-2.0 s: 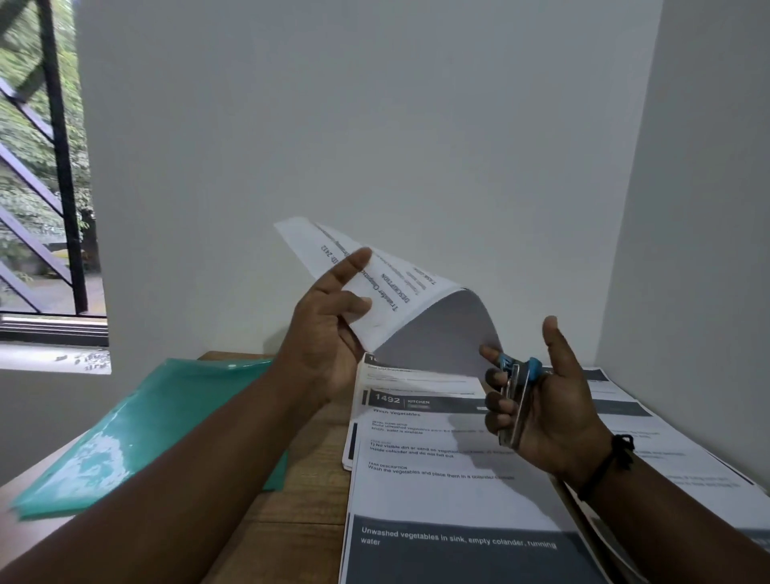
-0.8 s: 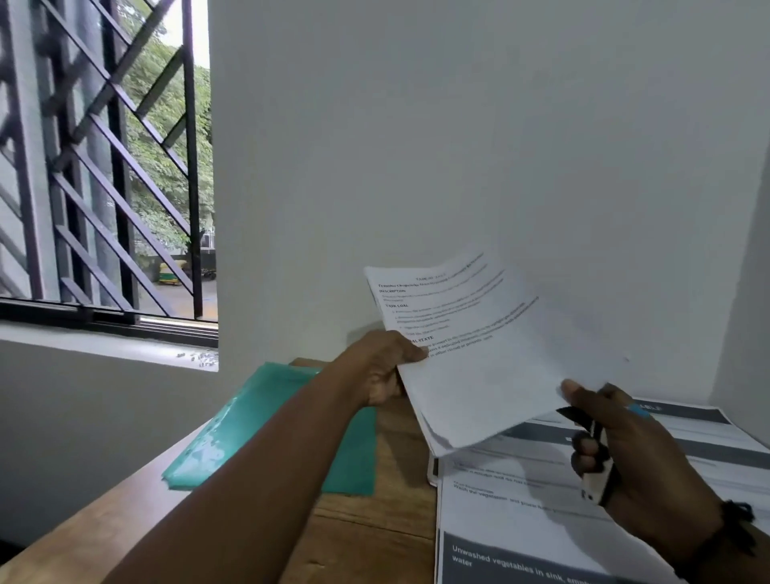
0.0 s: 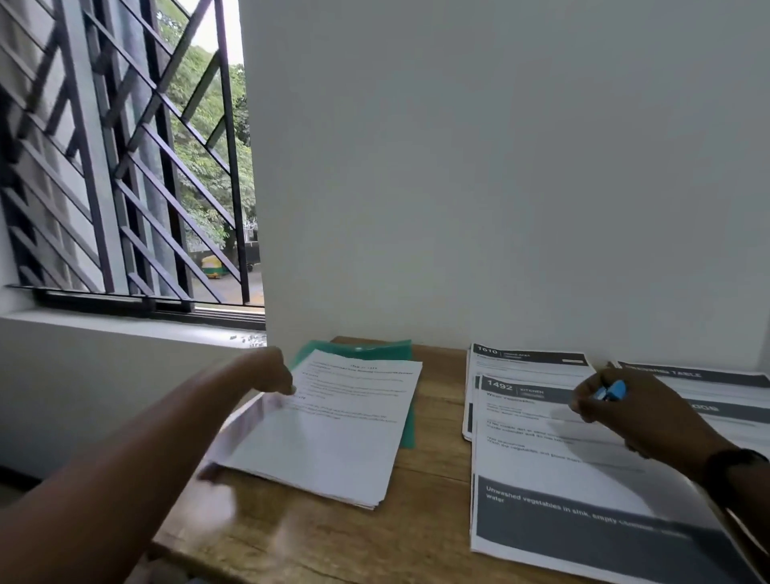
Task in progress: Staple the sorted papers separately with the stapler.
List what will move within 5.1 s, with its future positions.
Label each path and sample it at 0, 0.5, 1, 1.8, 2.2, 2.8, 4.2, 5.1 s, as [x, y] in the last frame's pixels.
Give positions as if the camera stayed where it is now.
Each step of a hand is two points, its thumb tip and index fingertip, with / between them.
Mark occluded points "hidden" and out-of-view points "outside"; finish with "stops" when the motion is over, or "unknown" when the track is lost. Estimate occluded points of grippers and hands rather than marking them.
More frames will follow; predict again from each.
small blue stapler: [614, 395] [600, 428] [599, 427] [599, 428] [598, 428] [696, 420] [670, 345] [643, 349]
plain white text papers: [334, 421] [317, 412] stops
papers headed 1492 Kitchen: [571, 476] [571, 476] [598, 479] [600, 481] [608, 482] [561, 403] [545, 341] [549, 327]
left hand: [301, 383]/[284, 368] [510, 423]/[480, 432] [524, 437]/[499, 428] [505, 393]/[485, 415] [525, 400]/[518, 424] [494, 350]/[498, 340] [489, 305]/[491, 307] [481, 280]/[476, 275]
right hand: [575, 400]/[586, 408] [572, 464]/[579, 443] [577, 464]/[583, 446] [577, 465]/[579, 446] [576, 465]/[577, 447] [618, 369]/[659, 389] [609, 336]/[632, 308] [589, 338]/[698, 252]

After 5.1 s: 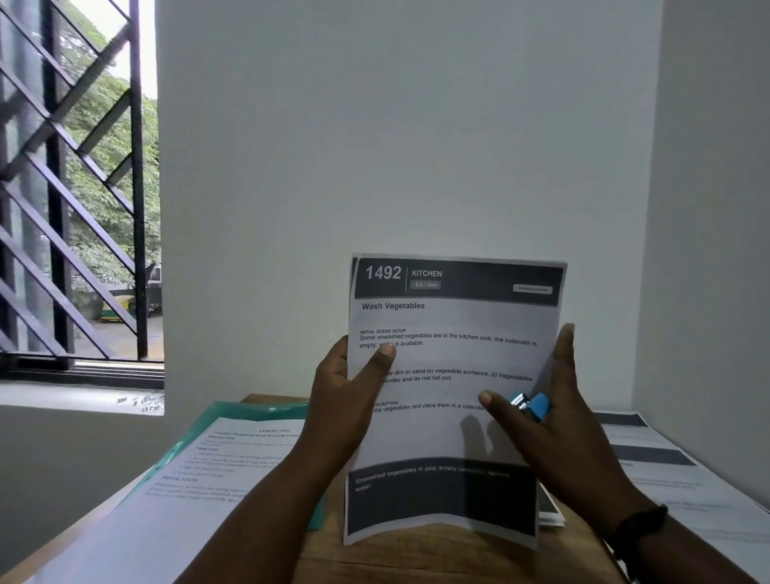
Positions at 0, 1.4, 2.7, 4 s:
small blue stapler: [531, 408] [491, 191] [501, 460] [504, 455]
papers headed 1492 Kitchen: [448, 391] [424, 336] [376, 345] [419, 329]
left hand: [386, 342]/[382, 337] [439, 363]/[385, 304] [392, 404]/[380, 391] [440, 430]/[432, 418]
right hand: [484, 400]/[567, 317] [442, 219]/[442, 211] [460, 398]/[455, 401] [480, 400]/[479, 397]

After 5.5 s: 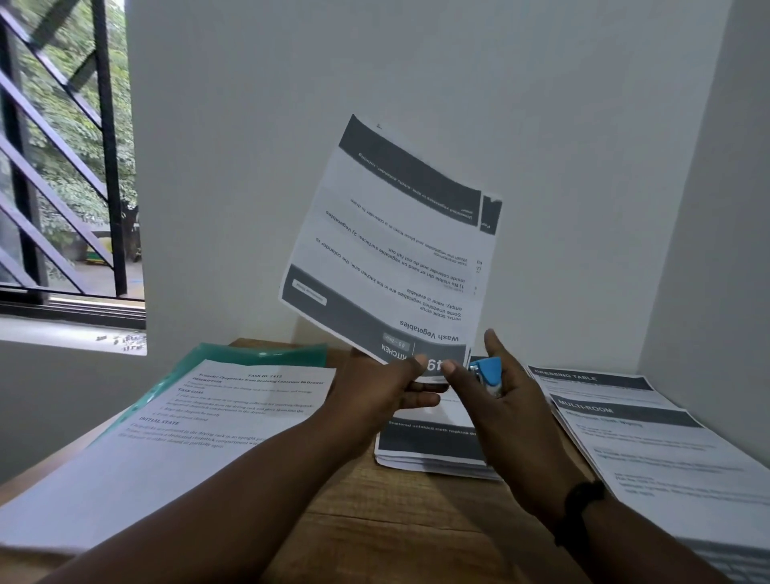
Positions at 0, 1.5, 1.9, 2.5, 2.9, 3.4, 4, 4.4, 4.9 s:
small blue stapler: [487, 376] [531, 392] [551, 386] [487, 409] [475, 397] [468, 400] [463, 401] [455, 400] [464, 400]
papers headed 1492 Kitchen: [395, 253] [469, 314] [494, 317] [392, 324] [400, 321] [404, 332] [398, 330] [395, 331] [393, 318]
left hand: [422, 357]/[420, 343] [464, 425]/[468, 403] [470, 410]/[471, 334] [434, 366]/[427, 309] [437, 365]/[430, 304] [450, 377]/[451, 308] [446, 375]/[450, 306] [438, 379]/[453, 312] [425, 343]/[433, 301]
right hand: [453, 361]/[481, 320] [509, 365]/[515, 368] [523, 369]/[525, 360] [476, 383]/[443, 390] [475, 389]/[442, 360] [469, 388]/[434, 378] [461, 383]/[432, 383] [448, 380]/[432, 380] [459, 367]/[435, 372]

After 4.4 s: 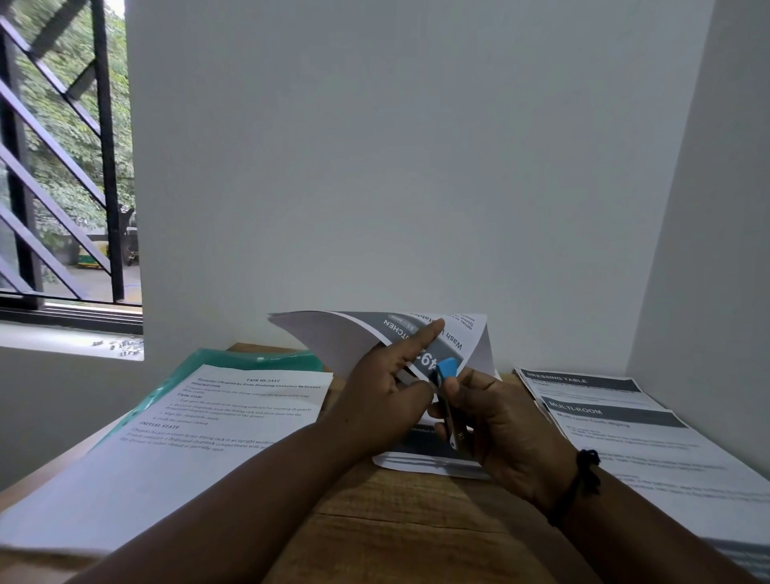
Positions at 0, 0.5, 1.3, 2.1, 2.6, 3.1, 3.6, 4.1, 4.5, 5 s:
small blue stapler: [449, 402] [457, 402] [524, 379] [466, 410] [463, 414] [519, 409] [514, 410] [561, 400] [558, 345] [537, 368]
papers headed 1492 Kitchen: [391, 337] [397, 317] hidden [178, 393] [153, 509] [220, 507] stops
papers headed 1610 Dining Area: [421, 443] [421, 443] [421, 443] [421, 443] [421, 443] [467, 415] [464, 416] [497, 345] [537, 266] [479, 316]
left hand: [432, 382]/[446, 318] [420, 347]/[427, 307] [265, 328]/[241, 302] [162, 396]/[194, 361] [215, 408]/[201, 367] [398, 393]/[387, 399] [384, 406]/[384, 399] [389, 358]/[384, 335] [421, 324]/[418, 302] [402, 360]/[395, 347]
right hand: [442, 383]/[427, 384] [452, 370]/[429, 376] [473, 378]/[489, 385] [413, 402]/[412, 399] [456, 426]/[462, 425] [517, 425]/[520, 418] [508, 433]/[511, 416] [522, 355]/[545, 383] [531, 336]/[538, 360] [514, 363]/[520, 382]

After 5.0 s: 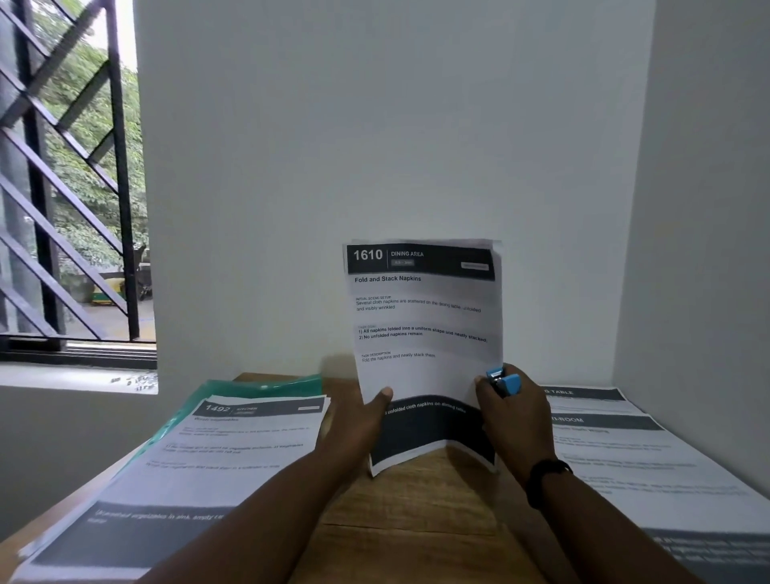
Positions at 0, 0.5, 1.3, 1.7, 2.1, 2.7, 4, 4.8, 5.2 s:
small blue stapler: [504, 383] [572, 318] [512, 402] [491, 433] [505, 447] [484, 456] [513, 451] [483, 394] [491, 381]
papers headed 1610 Dining Area: [427, 343] [416, 414] [414, 402] [413, 398] [413, 403] [400, 403] [408, 443] [411, 349] [403, 332]
left hand: [386, 381]/[381, 370] [337, 370]/[336, 376] unknown
right hand: [485, 379]/[489, 397] [517, 319]/[550, 258] unknown

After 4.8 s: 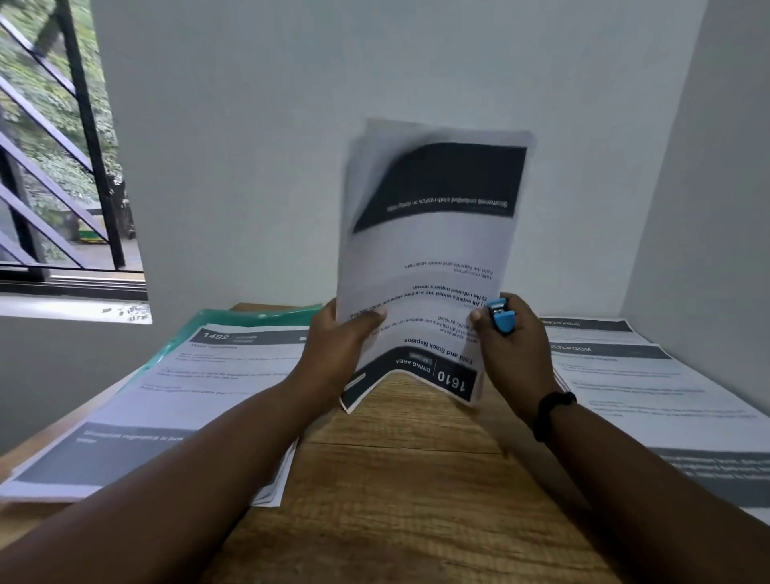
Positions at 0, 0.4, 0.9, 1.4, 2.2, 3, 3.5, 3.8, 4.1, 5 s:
small blue stapler: [500, 318] [511, 303] [491, 329] [496, 357] [490, 353] [427, 355] [422, 358] [416, 359] [417, 359] [437, 357]
papers headed 1610 Dining Area: [427, 265] [421, 245] [420, 270] [430, 285] [432, 275] [361, 291] [362, 287] [361, 288] [362, 293] [356, 281]
left hand: [378, 305]/[372, 294] [368, 282]/[367, 276] [386, 339]/[381, 326] [360, 303]/[309, 255] [436, 378]/[431, 318] [390, 318]/[373, 264] [402, 333]/[396, 265] [392, 332]/[393, 266] [392, 338]/[394, 271] [362, 310]/[369, 252]
right hand: [477, 308]/[478, 310] [483, 297]/[484, 302] [470, 325]/[475, 326] [466, 336]/[472, 333] [456, 325]/[455, 318] [416, 344]/[402, 337] [420, 348]/[391, 340] [414, 351]/[390, 342] [410, 347]/[390, 340] [443, 331]/[419, 337]

